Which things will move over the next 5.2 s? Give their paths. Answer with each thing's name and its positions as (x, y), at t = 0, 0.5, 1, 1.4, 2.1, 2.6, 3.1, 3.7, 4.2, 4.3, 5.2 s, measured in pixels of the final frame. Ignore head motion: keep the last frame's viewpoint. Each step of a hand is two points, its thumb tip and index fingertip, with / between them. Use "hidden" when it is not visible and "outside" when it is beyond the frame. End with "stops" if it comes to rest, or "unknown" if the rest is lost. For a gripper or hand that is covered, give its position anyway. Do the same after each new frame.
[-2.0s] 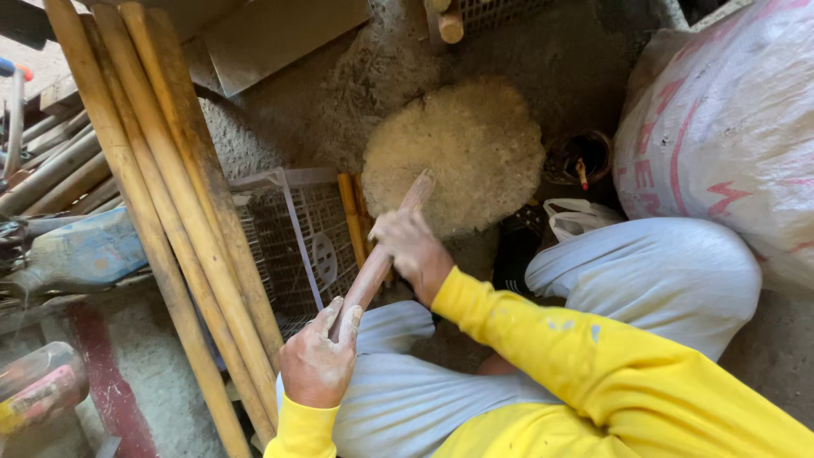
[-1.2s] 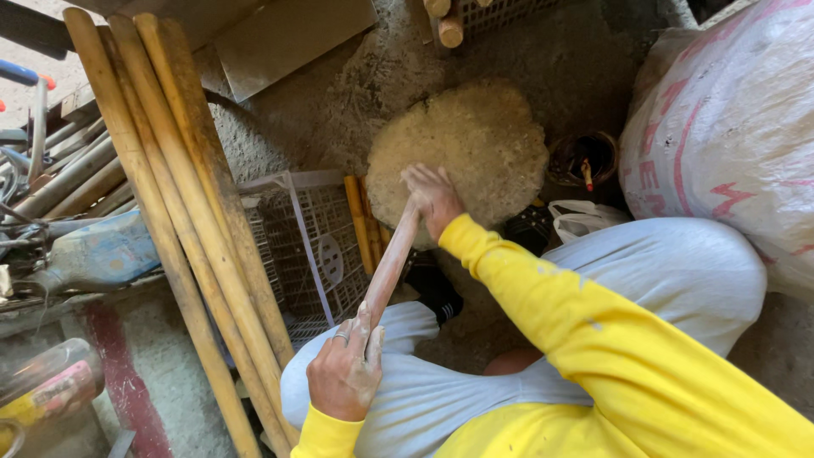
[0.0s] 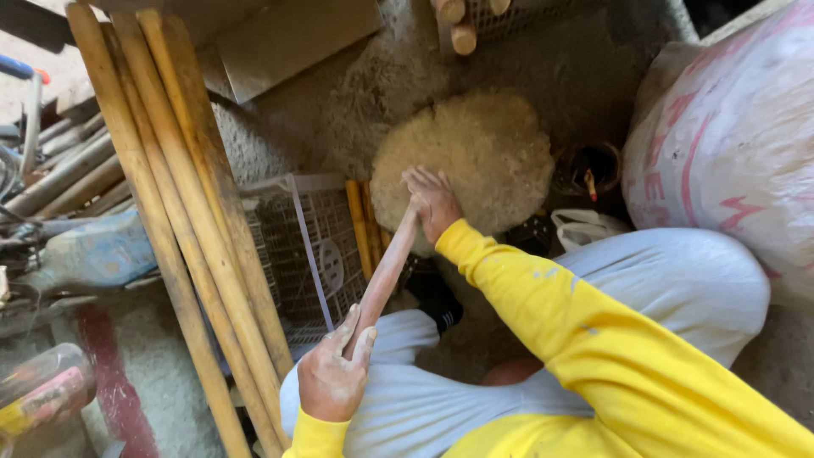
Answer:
pale pinkish sanded wooden handle: (389, 268) (387, 268) (381, 269) (390, 268) (373, 270) (372, 267) (376, 265) stops
small piece of sandpaper: (413, 191) (411, 190) (409, 189) (408, 188) (403, 190) (405, 182) (384, 214) (382, 219) (381, 223) (380, 224) (371, 231)
left hand: (372, 330)/(354, 304) (372, 329)/(352, 306) (364, 320)/(346, 300) (379, 340)/(354, 306) (360, 323)/(338, 297) (354, 323)/(334, 297) (356, 315)/(342, 292) (353, 319)/(341, 301) (352, 322)/(342, 305) (350, 320)/(344, 302) (365, 323)/(344, 293)
right hand: (409, 217)/(406, 186) (406, 228)/(396, 198) (406, 222)/(394, 196) (401, 194)/(394, 168) (398, 216)/(390, 183) (402, 193)/(395, 165) (395, 232)/(382, 213) (402, 209)/(390, 189) (398, 237)/(387, 209) (402, 224)/(393, 190) (400, 229)/(384, 199)

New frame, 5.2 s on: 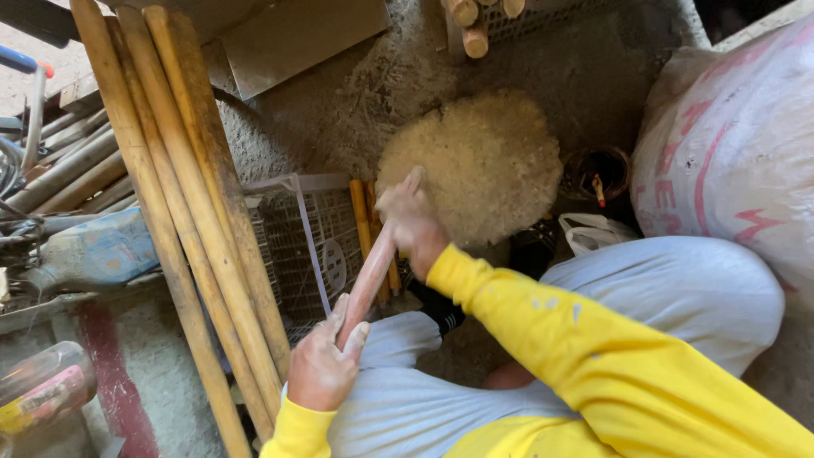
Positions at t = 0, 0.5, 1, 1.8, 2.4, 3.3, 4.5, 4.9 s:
pale pinkish sanded wooden handle: (378, 261) (370, 259) (372, 262) (381, 260) (370, 263) (370, 266) (355, 261) (354, 261)
small piece of sandpaper: (372, 227) (367, 231) (383, 210) (406, 180) (368, 225) (392, 191) (381, 177) (379, 178)
left hand: (365, 323)/(343, 292) (355, 320)/(347, 296) (351, 324)/(341, 303) (367, 332)/(348, 302) (347, 316)/(336, 295) (354, 333)/(331, 297) (328, 313)/(334, 298) (325, 309)/(335, 296)
right hand: (401, 227)/(384, 196) (390, 249)/(372, 219) (397, 215)/(389, 185) (403, 189)/(394, 161) (391, 234)/(377, 210) (393, 204)/(386, 174) (384, 212)/(380, 181) (382, 218)/(380, 184)

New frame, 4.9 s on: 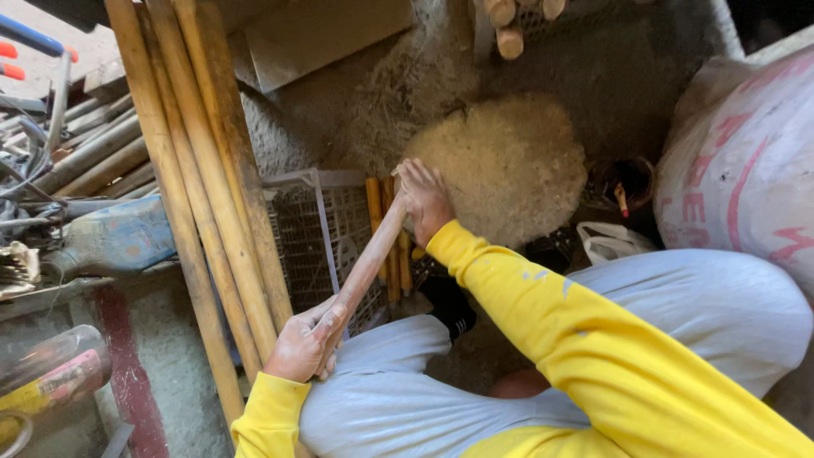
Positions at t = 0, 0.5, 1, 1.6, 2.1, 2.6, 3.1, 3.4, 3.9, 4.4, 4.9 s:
pale pinkish sanded wooden handle: (370, 258) (370, 257) (373, 261) (367, 258) (364, 259) (387, 245) (550, 120) (566, 135) (540, 135) (516, 146) outside
small piece of sandpaper: (401, 176) (396, 176) (393, 181) (369, 222) (376, 207) (473, 163) stops
left hand: (340, 305)/(350, 292) (348, 313)/(333, 287) (357, 322)/(339, 294) (345, 313)/(348, 291) (340, 310)/(348, 294) (377, 317)/(377, 294) (448, 271)/(428, 251) (458, 274)/(443, 252) (504, 257)/(470, 217) (535, 84)/(479, 64) (624, 162)/(633, 135)
right hand: (400, 216)/(399, 182) (401, 196)/(394, 166) (398, 211)/(390, 183) (388, 238)/(374, 210) (390, 221)/(375, 198) (440, 213)/(451, 165) (501, 171)/(501, 140) (508, 156)/(516, 148) (500, 175)/(509, 169) (523, 246)/(522, 225) outside

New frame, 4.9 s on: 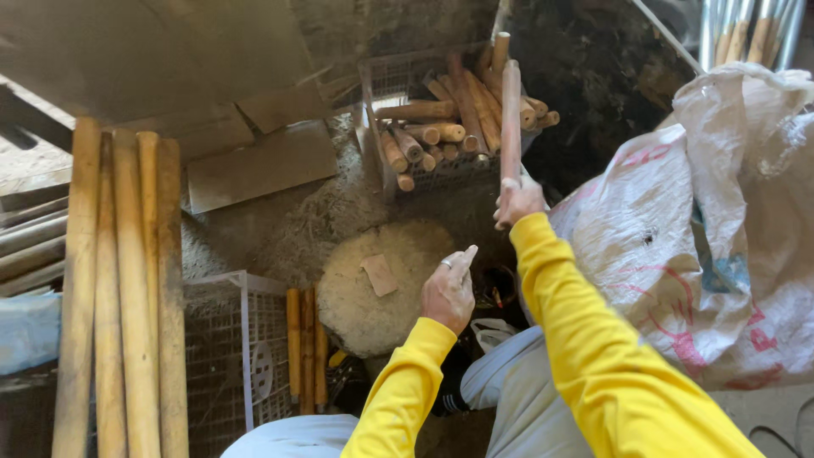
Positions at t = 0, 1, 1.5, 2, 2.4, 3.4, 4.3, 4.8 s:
small piece of sandpaper: (379, 275) (379, 275) (364, 276) (354, 282) (301, 352) (406, 288) (371, 288) (362, 299)
yellow-brown wooden handle with white patches: (309, 346) (309, 346) (298, 346) (301, 349) (298, 345) (363, 341) (351, 347) (347, 350)
left hand: (470, 270)/(472, 253) (304, 338)/(266, 341) (304, 360)/(277, 360) (302, 364)/(267, 397) (302, 370)/(275, 396) (362, 387)/(360, 390) (340, 395)/(321, 374) (336, 392)/(317, 375)
right hand: (502, 166)/(498, 175) (333, 314)/(301, 320) (366, 299)/(359, 256) (360, 295)/(342, 283) (321, 363)/(290, 348) (411, 297)/(402, 270) (365, 316)/(356, 294) (356, 311)/(353, 305)

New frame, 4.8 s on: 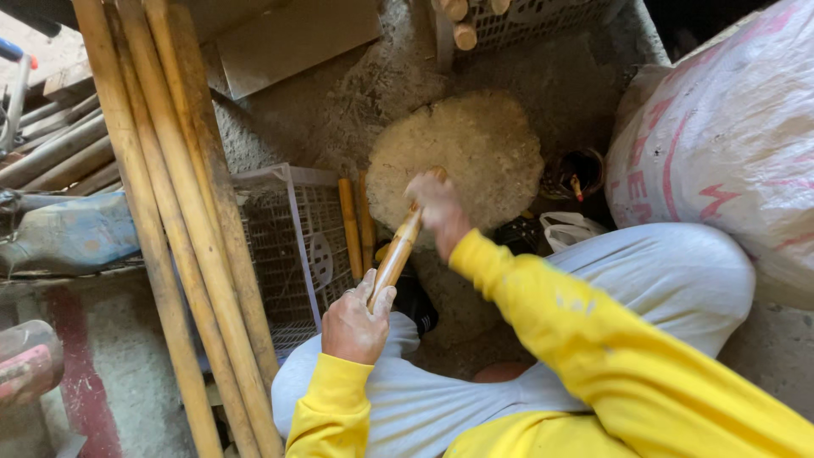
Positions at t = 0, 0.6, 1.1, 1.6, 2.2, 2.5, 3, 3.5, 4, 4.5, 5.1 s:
small piece of sandpaper: (416, 188) (408, 208) (394, 229) (409, 209) (425, 179) (427, 172) (392, 238) (428, 184) (433, 172) (439, 174) (438, 176)
left hand: (390, 287)/(370, 269) (388, 289)/(370, 271) (392, 290)/(372, 268) (395, 293)/(376, 269) (397, 297)/(379, 270) (395, 295)/(378, 269) (387, 280)/(374, 268) (396, 294)/(379, 272) (398, 294)/(379, 270) (391, 280)/(373, 261) (389, 289)/(386, 279)
right hand: (409, 201)/(406, 194) (419, 204)/(411, 214) (417, 249)/(401, 221) (425, 226)/(414, 202) (427, 210)/(416, 188) (432, 192)/(422, 160) (416, 245)/(398, 223) (432, 206)/(421, 197) (432, 198)/(422, 171) (438, 189)/(430, 160) (436, 205)/(426, 177)

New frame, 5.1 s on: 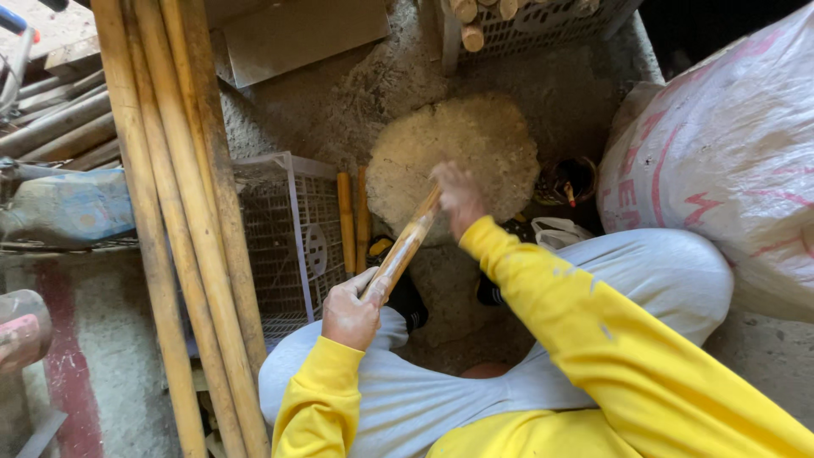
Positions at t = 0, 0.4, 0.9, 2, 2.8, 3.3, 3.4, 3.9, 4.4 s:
small piece of sandpaper: (439, 174) (426, 191) (406, 228) (442, 170) (403, 222) (427, 178) (430, 172) (413, 202) (404, 213)
yellow-brown wooden handle with white patches: (408, 240) (407, 245) (407, 243) (405, 240) (398, 246) (401, 243) (402, 240) (397, 248) (393, 251)
right hand: (434, 203)/(426, 175) (426, 221)/(421, 194) (426, 239)/(412, 210) (436, 185)/(432, 156) (420, 239)/(406, 210) (425, 206)/(418, 178) (424, 200)/(422, 169) (421, 206)/(412, 182) (414, 223)/(401, 202)

